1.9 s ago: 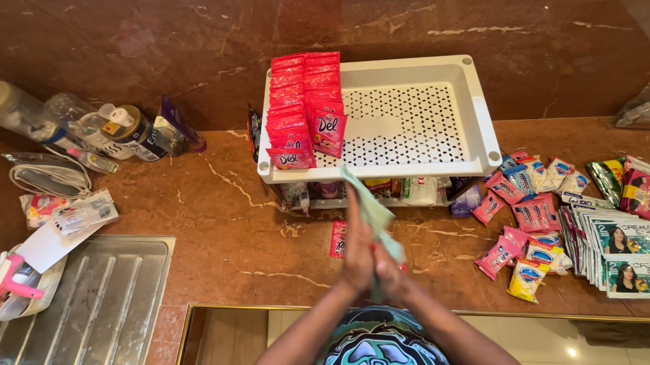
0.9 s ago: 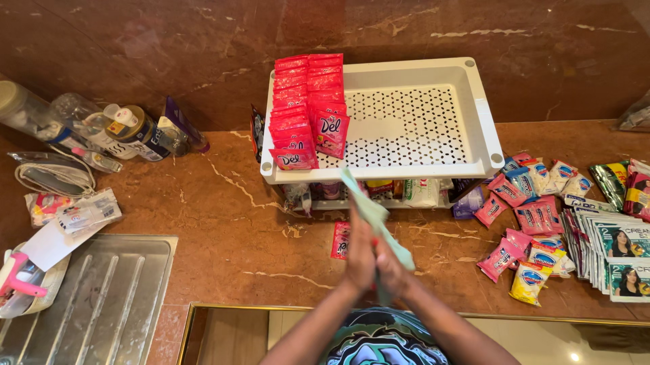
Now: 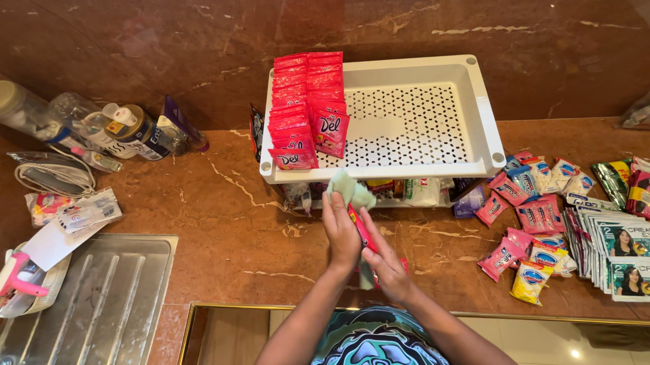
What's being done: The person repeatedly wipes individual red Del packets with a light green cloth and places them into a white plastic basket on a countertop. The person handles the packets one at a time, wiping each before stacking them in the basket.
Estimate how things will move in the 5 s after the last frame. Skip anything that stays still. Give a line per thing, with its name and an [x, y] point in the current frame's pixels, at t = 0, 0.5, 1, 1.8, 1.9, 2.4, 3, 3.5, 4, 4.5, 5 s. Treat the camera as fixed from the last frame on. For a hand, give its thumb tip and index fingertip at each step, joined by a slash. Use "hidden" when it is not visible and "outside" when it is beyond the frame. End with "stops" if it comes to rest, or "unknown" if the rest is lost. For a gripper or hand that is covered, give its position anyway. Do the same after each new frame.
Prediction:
light green cloth: [351, 197] [370, 213] [370, 214] [371, 233] [376, 233] [369, 228] [352, 217] [382, 254] [381, 254] [376, 244] [380, 250]
red Del packet: [361, 227] hidden hidden [368, 185] [368, 182] [362, 188] [374, 226] [388, 211] [393, 208] [389, 208] [386, 209]
left hand: [333, 197]/[331, 187] [360, 223]/[344, 188] [357, 214]/[348, 183] [352, 233]/[375, 209] [350, 234]/[368, 202] [359, 238]/[370, 204] [358, 210]/[362, 202] [362, 225]/[390, 217] [363, 221]/[395, 213] [357, 215]/[389, 207] [360, 218]/[387, 206]
right hand: [364, 253]/[363, 214] [384, 250]/[360, 225] [386, 245]/[366, 210] [385, 247]/[377, 185] [385, 245]/[368, 187] [381, 244]/[368, 191] [388, 214]/[380, 206] [394, 204]/[395, 182] [388, 209]/[404, 165] [378, 218]/[395, 173] [377, 221]/[392, 176]

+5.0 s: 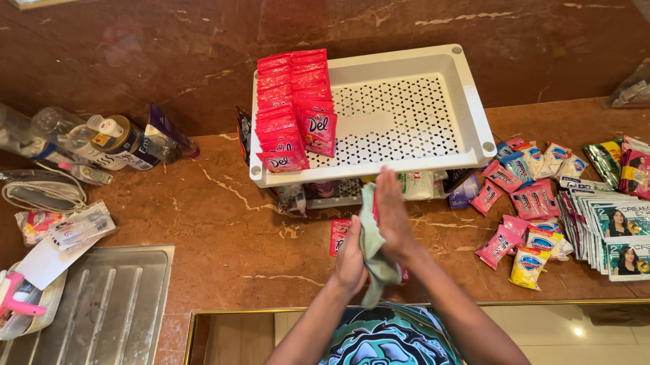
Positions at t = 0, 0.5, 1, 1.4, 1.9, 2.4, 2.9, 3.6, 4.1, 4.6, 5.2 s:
light green cloth: [374, 248] [372, 253] [332, 240] [296, 249] [296, 241] [297, 241] [297, 242] [299, 244] [296, 247] [327, 237] [365, 207]
red Del packet: [376, 208] [373, 207] [347, 211] [328, 135] [315, 130] [310, 124] [307, 124] [313, 129] stops
red Del packet: [400, 273] [400, 273] [400, 273] [400, 273] [400, 273] [400, 273] [400, 273] [400, 273] [380, 265] [386, 253] [375, 206]
left hand: [352, 218]/[379, 203] [373, 245]/[381, 235] [326, 220]/[332, 222] [288, 220]/[284, 224] [296, 226]/[291, 229] [297, 226]/[291, 230] [297, 227]/[291, 231] [303, 225]/[294, 227] [290, 240]/[284, 234] [309, 229]/[318, 228] [376, 246]/[370, 194]
right hand: [369, 220]/[382, 174] [374, 213]/[376, 172] [352, 216]/[349, 211] [333, 136]/[337, 129] [317, 153]/[334, 119] [311, 144]/[328, 108] [307, 144]/[321, 104] [342, 156]/[353, 123] [384, 266]/[382, 241] [390, 254]/[393, 249] [388, 246]/[371, 209]

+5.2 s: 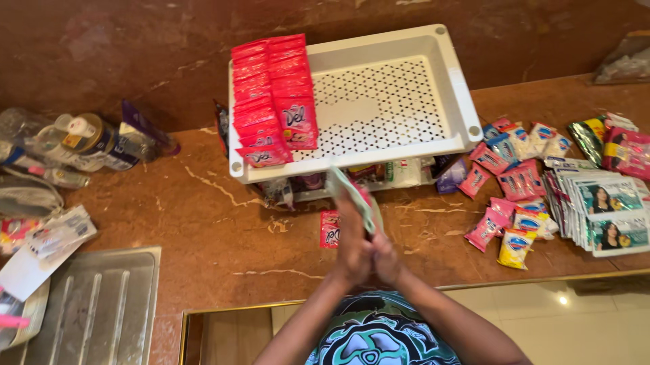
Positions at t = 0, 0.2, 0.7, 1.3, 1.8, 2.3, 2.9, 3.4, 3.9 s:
light green cloth: [351, 201] [361, 182] [345, 195] [371, 204] [364, 199] [357, 202] [345, 210] [339, 190] [334, 186]
red Del packet: [364, 197] [365, 221] [363, 226] [361, 170] [356, 162] [352, 170] [348, 181] [339, 196] [335, 212]
left hand: [363, 241]/[356, 187] [358, 234]/[354, 181] [351, 246]/[343, 190] [364, 255]/[360, 198] [357, 244]/[352, 189] [349, 241]/[343, 185] [334, 227]/[353, 193] [336, 214]/[345, 191] [315, 198]/[338, 185]
right hand: [376, 238]/[358, 201] [376, 234]/[363, 202] [377, 252]/[353, 200] [381, 226]/[366, 180] [386, 224]/[363, 178] [378, 228]/[357, 180] [359, 236]/[353, 175] [348, 251]/[344, 188] [335, 238]/[329, 196]

